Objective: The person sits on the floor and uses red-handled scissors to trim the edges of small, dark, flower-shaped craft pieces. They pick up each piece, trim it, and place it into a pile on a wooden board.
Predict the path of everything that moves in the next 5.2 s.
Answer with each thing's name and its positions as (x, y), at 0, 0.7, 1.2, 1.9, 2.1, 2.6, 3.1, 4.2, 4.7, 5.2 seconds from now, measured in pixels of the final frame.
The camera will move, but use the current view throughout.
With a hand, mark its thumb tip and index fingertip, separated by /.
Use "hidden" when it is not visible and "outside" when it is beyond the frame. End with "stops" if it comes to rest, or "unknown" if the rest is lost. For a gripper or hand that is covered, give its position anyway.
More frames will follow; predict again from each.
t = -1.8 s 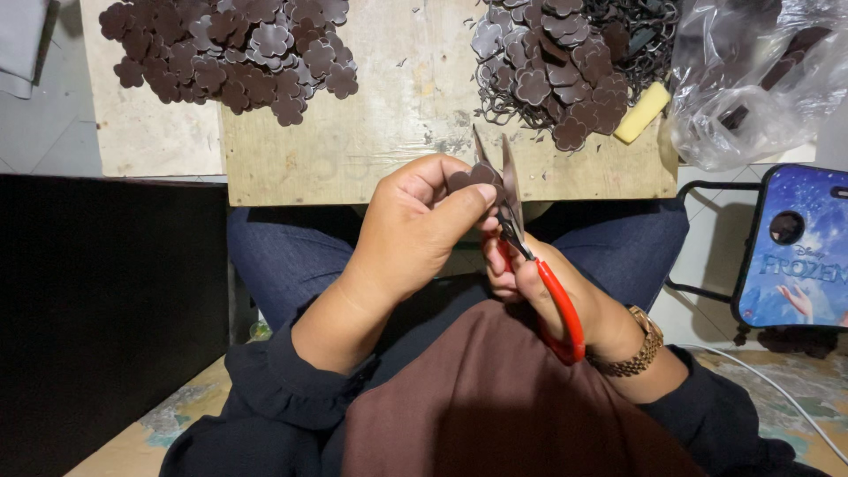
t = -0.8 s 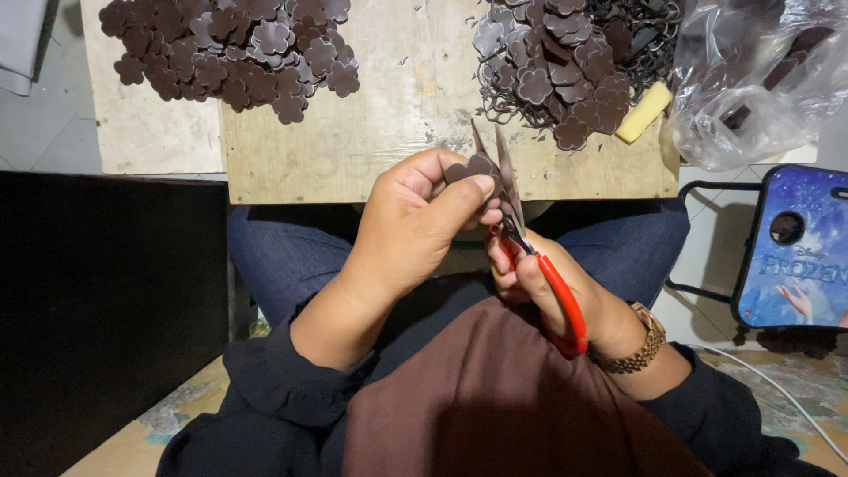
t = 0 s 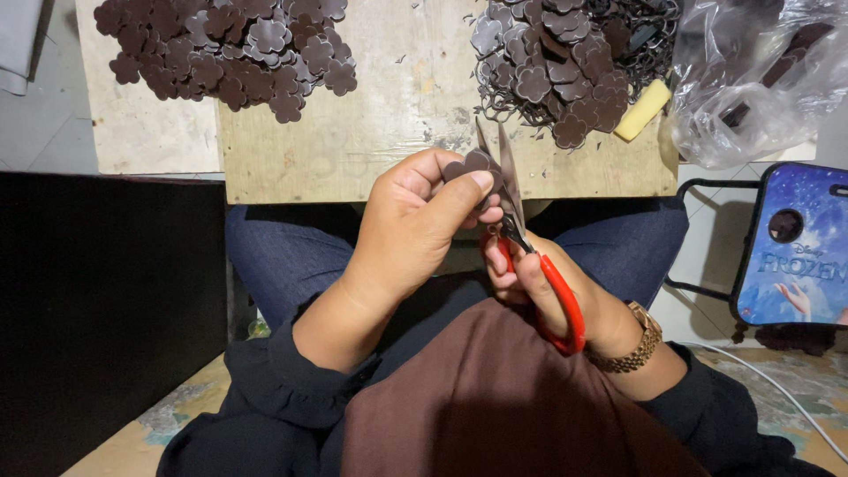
red-handled scissors: (515, 233) (512, 235) (511, 237) (510, 225) (508, 222) (505, 221) (504, 220) (502, 217) (567, 207) (542, 222)
dark brown flower-shaped piece: (473, 174) (463, 178) (461, 181) (465, 171) (465, 171) (461, 171) (460, 172) (458, 175) (547, 124) (517, 157)
left hand: (478, 178)/(484, 181) (470, 185)/(471, 186) (479, 185)/(470, 179) (548, 253)/(540, 236) (541, 251)/(529, 236) (542, 246)/(524, 234) (559, 244)/(537, 232) (547, 241)/(514, 235) (513, 188)/(495, 157) (513, 175)/(515, 182)
right hand: (530, 258)/(496, 268) (523, 263)/(503, 278) (522, 263)/(503, 275) (520, 254)/(503, 270) (520, 254)/(501, 269) (512, 255)/(497, 268) (513, 256)/(496, 265) (510, 261)/(500, 268) (592, 230)/(532, 250) (562, 259)/(511, 262)

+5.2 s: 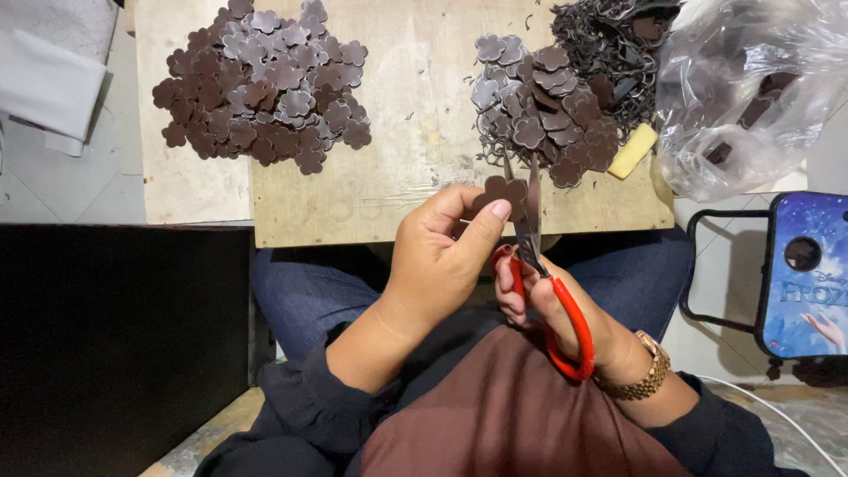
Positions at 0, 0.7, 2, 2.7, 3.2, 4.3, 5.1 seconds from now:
dark brown flower-shaped piece: (502, 199) (486, 203) (489, 217) (495, 224) stops
left hand: (500, 213)/(503, 219) (487, 211)/(491, 219) (492, 224)/(489, 215) (494, 229)/(495, 230) (498, 224)/(497, 229) (493, 227)/(490, 230) (487, 214)/(491, 214)
right hand: (545, 284)/(506, 290) (539, 286)/(511, 292) (530, 296)/(496, 296) (537, 289)/(493, 291) (528, 281)/(502, 290) (528, 282)/(505, 293) (527, 274)/(499, 294)

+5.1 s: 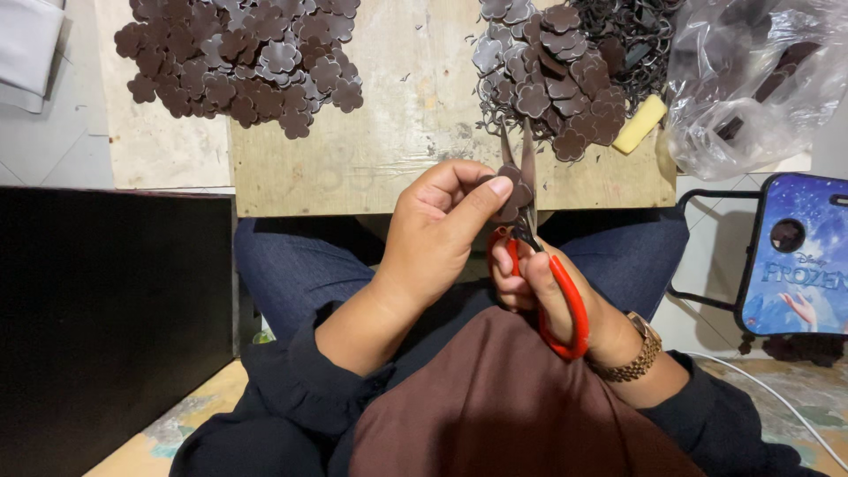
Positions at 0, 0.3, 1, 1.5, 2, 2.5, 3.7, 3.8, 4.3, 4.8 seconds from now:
red-handled scissors: (525, 233) (522, 235) (521, 231) (514, 238) (511, 239) (508, 240) (543, 171) (538, 153) (552, 126) (560, 125)
dark brown flower-shaped piece: (506, 193) (496, 194) (498, 192) (477, 195) (467, 195) (452, 184) (417, 161) (412, 158) (335, 113) hidden
left hand: (498, 187)/(501, 188) (493, 186)/(494, 187) (493, 184)/(495, 185) (476, 191)/(477, 187) (469, 186)/(471, 189) (461, 180)/(462, 181) (365, 138)/(432, 139) (384, 153)/(420, 148) (328, 128)/(324, 117) (416, 145)/(360, 95)
right hand: (539, 255)/(504, 274) (536, 257)/(508, 278) (538, 254)/(507, 275) (524, 264)/(504, 276) (521, 263)/(505, 282) (518, 260)/(506, 282) (516, 193)/(520, 203) (506, 175)/(516, 176) (511, 136)/(513, 148) (515, 135)/(518, 146)

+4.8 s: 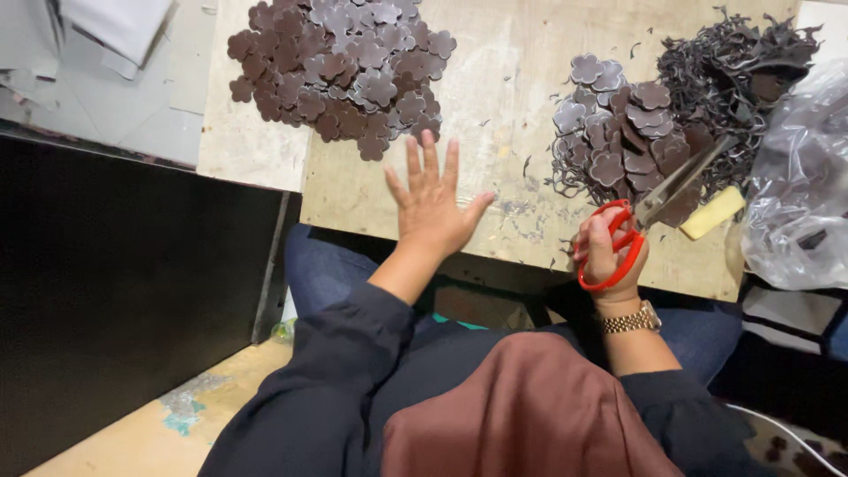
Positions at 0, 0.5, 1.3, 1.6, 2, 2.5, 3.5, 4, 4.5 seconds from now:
red-handled scissors: (643, 212) (657, 214) (686, 218) (688, 217) (681, 216) (672, 213) (663, 214) (666, 218) (671, 219)
dark brown flower-shaped piece: (606, 167) (606, 167) (606, 167) (599, 170) (589, 166) (568, 193) (568, 173) stops
left hand: (488, 196)/(445, 140) (554, 125)/(498, 65) (632, 199)/(651, 153) (632, 190)/(637, 151) (619, 178)/(620, 150) (570, 213)/(572, 179) (568, 183)/(571, 169) stops
right hand: (593, 212)/(593, 222) (606, 215)/(606, 227) (643, 203)/(633, 216) (640, 209)/(633, 222) (627, 210)/(625, 221) (618, 207)/(619, 216) (611, 206)/(612, 215) (616, 206)/(616, 216) (620, 203)/(619, 219)

